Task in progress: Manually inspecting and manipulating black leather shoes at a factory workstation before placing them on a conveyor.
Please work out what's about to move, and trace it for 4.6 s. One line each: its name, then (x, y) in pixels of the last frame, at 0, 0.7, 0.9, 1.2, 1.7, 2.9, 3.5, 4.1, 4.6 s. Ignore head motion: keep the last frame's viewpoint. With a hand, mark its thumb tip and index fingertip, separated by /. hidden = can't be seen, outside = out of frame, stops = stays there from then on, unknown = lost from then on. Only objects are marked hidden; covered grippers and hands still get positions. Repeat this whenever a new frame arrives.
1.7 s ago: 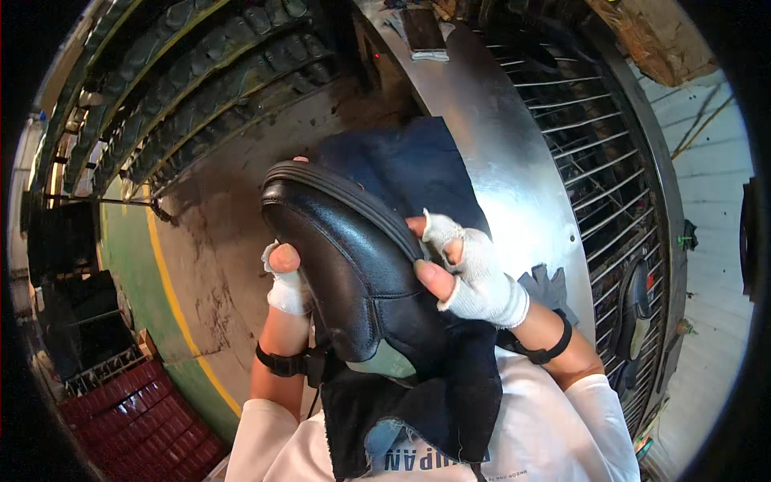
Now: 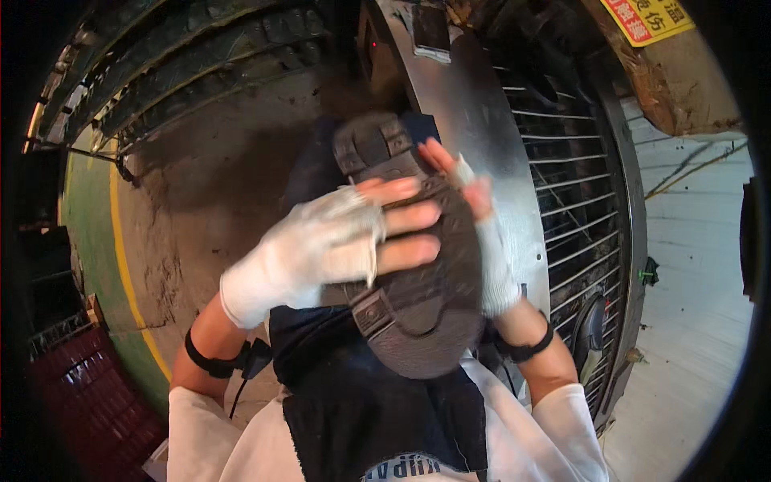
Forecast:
black leather shoe: (412, 247) (384, 191) (389, 193) (388, 141) (390, 150) (379, 234) (361, 254) (478, 225) (600, 322)
left hand: (382, 272)/(428, 237) (369, 237)/(372, 180) (377, 275)/(384, 228) (386, 174)/(376, 137) (382, 159)/(371, 126) (333, 227)/(338, 165) (322, 132)/(366, 73) (432, 182)/(429, 127) (399, 216)/(385, 217)
right hand: (460, 182)/(435, 150) (415, 221)/(410, 190) (422, 268)/(424, 232) (401, 173)/(410, 149) (395, 150)/(392, 118) (375, 251)/(419, 131) (407, 179)/(351, 181) (501, 228)/(471, 212) (563, 275)/(584, 254)

